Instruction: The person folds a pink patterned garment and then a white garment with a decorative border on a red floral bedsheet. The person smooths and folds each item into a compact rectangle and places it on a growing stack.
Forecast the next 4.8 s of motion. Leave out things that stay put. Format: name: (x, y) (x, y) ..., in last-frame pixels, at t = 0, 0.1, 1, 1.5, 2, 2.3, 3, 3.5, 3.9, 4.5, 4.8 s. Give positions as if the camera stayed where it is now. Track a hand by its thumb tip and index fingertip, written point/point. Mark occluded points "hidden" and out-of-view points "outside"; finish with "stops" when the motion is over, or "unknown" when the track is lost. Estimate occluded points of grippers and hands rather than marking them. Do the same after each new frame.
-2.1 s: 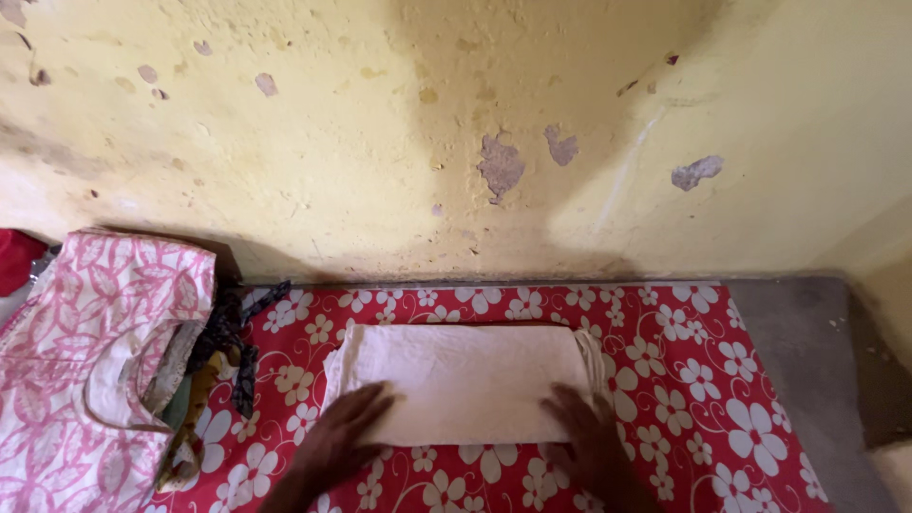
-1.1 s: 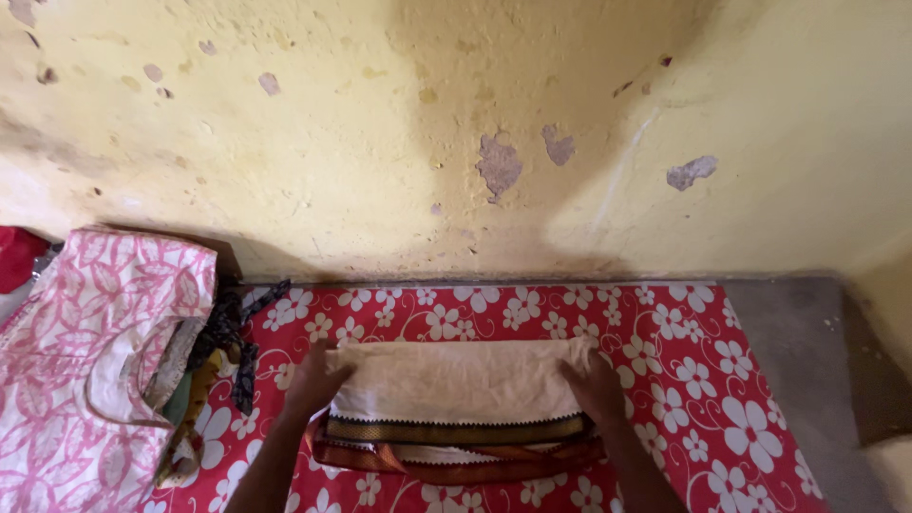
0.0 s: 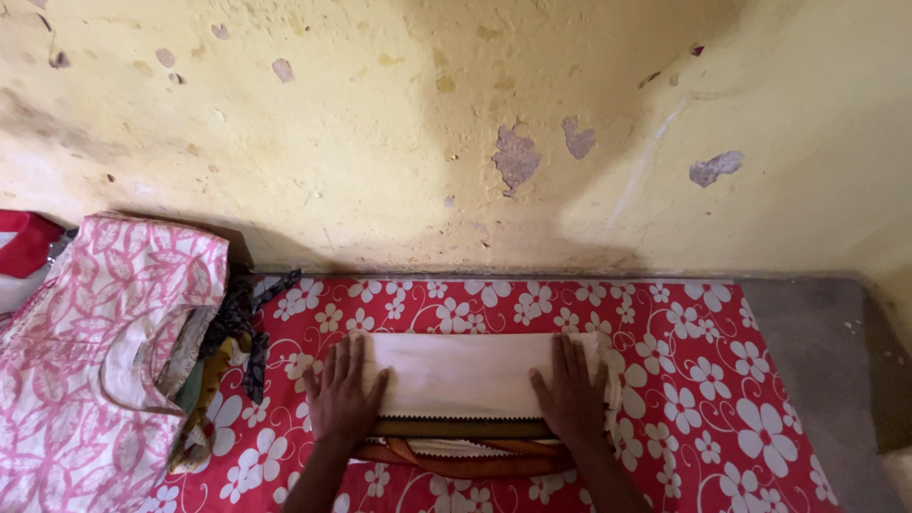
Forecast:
left hand: (385, 370)/(356, 335) (380, 379)/(357, 340) (419, 407)/(423, 396) (424, 473)/(448, 444) (394, 447)/(391, 434) (429, 431)/(426, 409) (438, 430)/(438, 385) (394, 402)/(400, 390) (358, 439)/(357, 418) (345, 436)/(346, 436) (426, 392)/(415, 363)
right hand: (533, 371)/(559, 335) (533, 374)/(553, 341) (497, 467)/(497, 449) (468, 493)/(438, 457) (486, 467)/(469, 450) (494, 466)/(476, 436) (475, 439)/(480, 403) (541, 426)/(533, 404) (595, 441)/(588, 427) (610, 456)/(597, 442) (511, 405)/(499, 379)

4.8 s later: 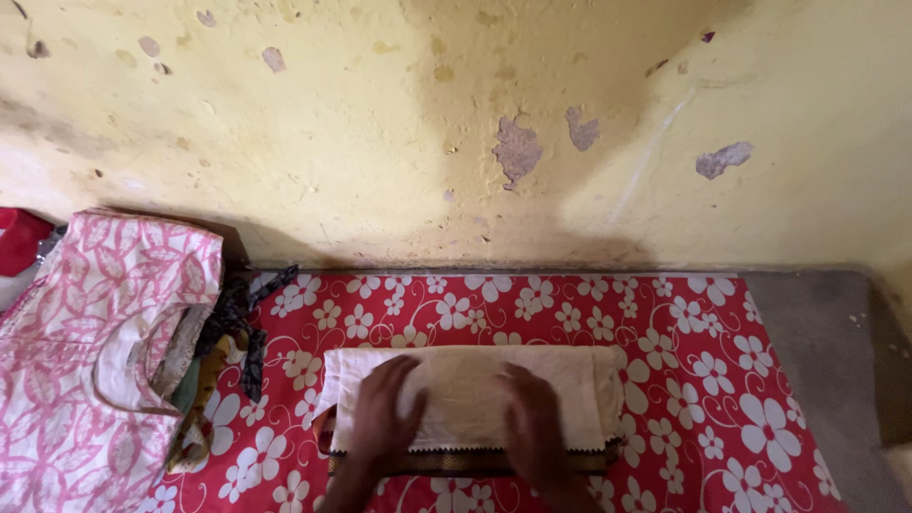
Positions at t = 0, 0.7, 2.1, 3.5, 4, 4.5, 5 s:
white cloth with decorative border: (469, 409) (470, 409) (463, 406) (482, 300) (467, 365) (468, 374) (472, 374)
left hand: (425, 391)/(415, 362) (405, 382)/(361, 345) (362, 389)/(315, 359) (346, 322)/(349, 323) (315, 406)/(336, 404) (471, 383)/(459, 340) (382, 381)/(315, 358)
right hand: (512, 404)/(499, 378) (530, 398)/(551, 356) (564, 372)/(599, 343) (624, 311)/(619, 302) (612, 412)/(600, 412) (455, 372)/(465, 334) (504, 359)/(525, 320)

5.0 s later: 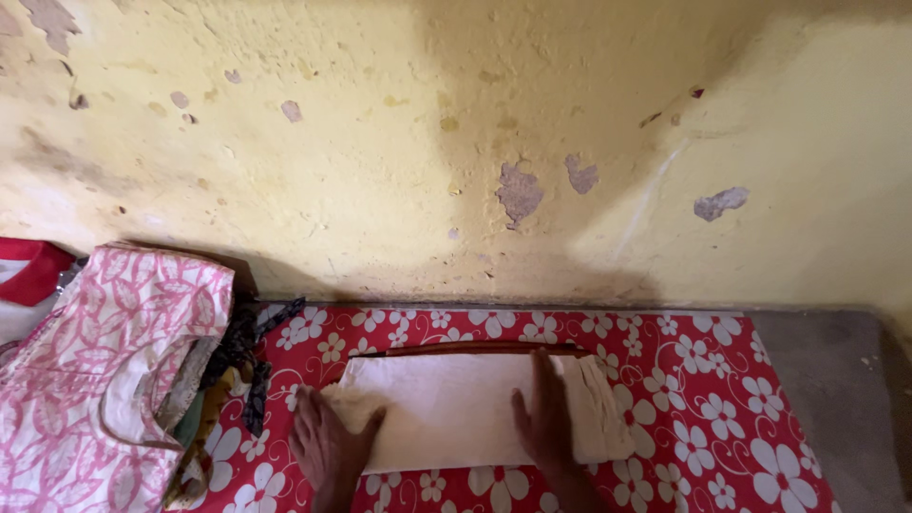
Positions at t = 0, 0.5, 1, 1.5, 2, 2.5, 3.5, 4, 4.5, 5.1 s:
white cloth with decorative border: (475, 406) (475, 404) (498, 403) (514, 403) (526, 400) (541, 406) (540, 407) (539, 405) (492, 398) (479, 425)
left hand: (385, 410)/(319, 383) (366, 412)/(340, 402) (438, 375)/(437, 363) (440, 395)/(440, 379) (490, 414)/(462, 377) (510, 439)/(477, 377) (491, 418)/(473, 385) (486, 406)/(509, 403) (435, 388)/(459, 397) (444, 418)/(411, 379)
right hand: (507, 391)/(529, 352) (462, 402)/(467, 374) (508, 385)/(490, 380) (482, 390)/(501, 361) (576, 397)/(601, 364) (570, 394)/(583, 359) (567, 369)/(575, 355) (505, 407)/(514, 381) (555, 400)/(532, 389) (532, 430)/(547, 392)

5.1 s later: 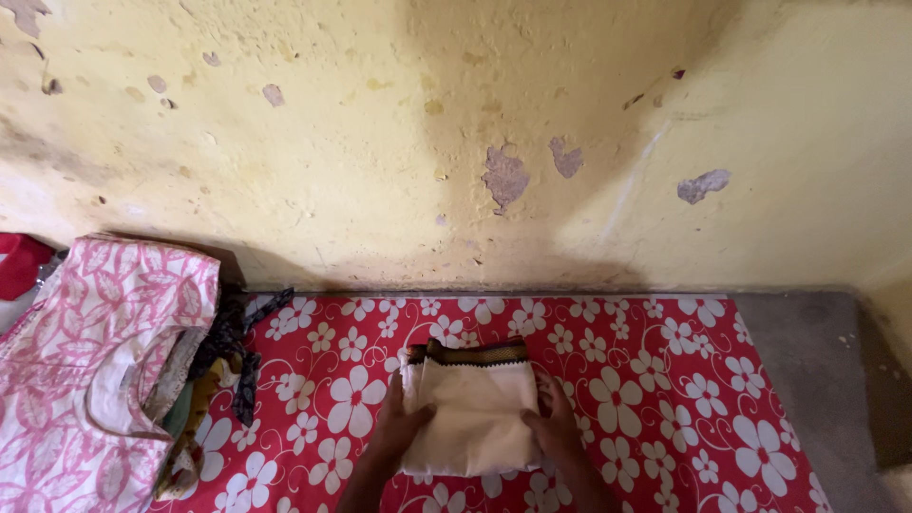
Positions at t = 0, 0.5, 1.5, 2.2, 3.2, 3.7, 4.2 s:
white cloth with decorative border: (470, 409) (468, 414) (425, 406) (424, 406) (417, 410) (421, 408) (424, 408)
left hand: (435, 403)/(402, 366) (430, 409)/(418, 405) (377, 405)/(352, 365) (374, 408)/(344, 370) (400, 423)/(371, 376) (408, 415)/(380, 370) (404, 409)/(375, 363)
right hand: (522, 412)/(536, 375) (518, 417)/(520, 389) (462, 428)/(479, 375) (465, 421)/(487, 373) (441, 415)/(462, 365) (440, 412)/(459, 363) (448, 405)/(467, 357)

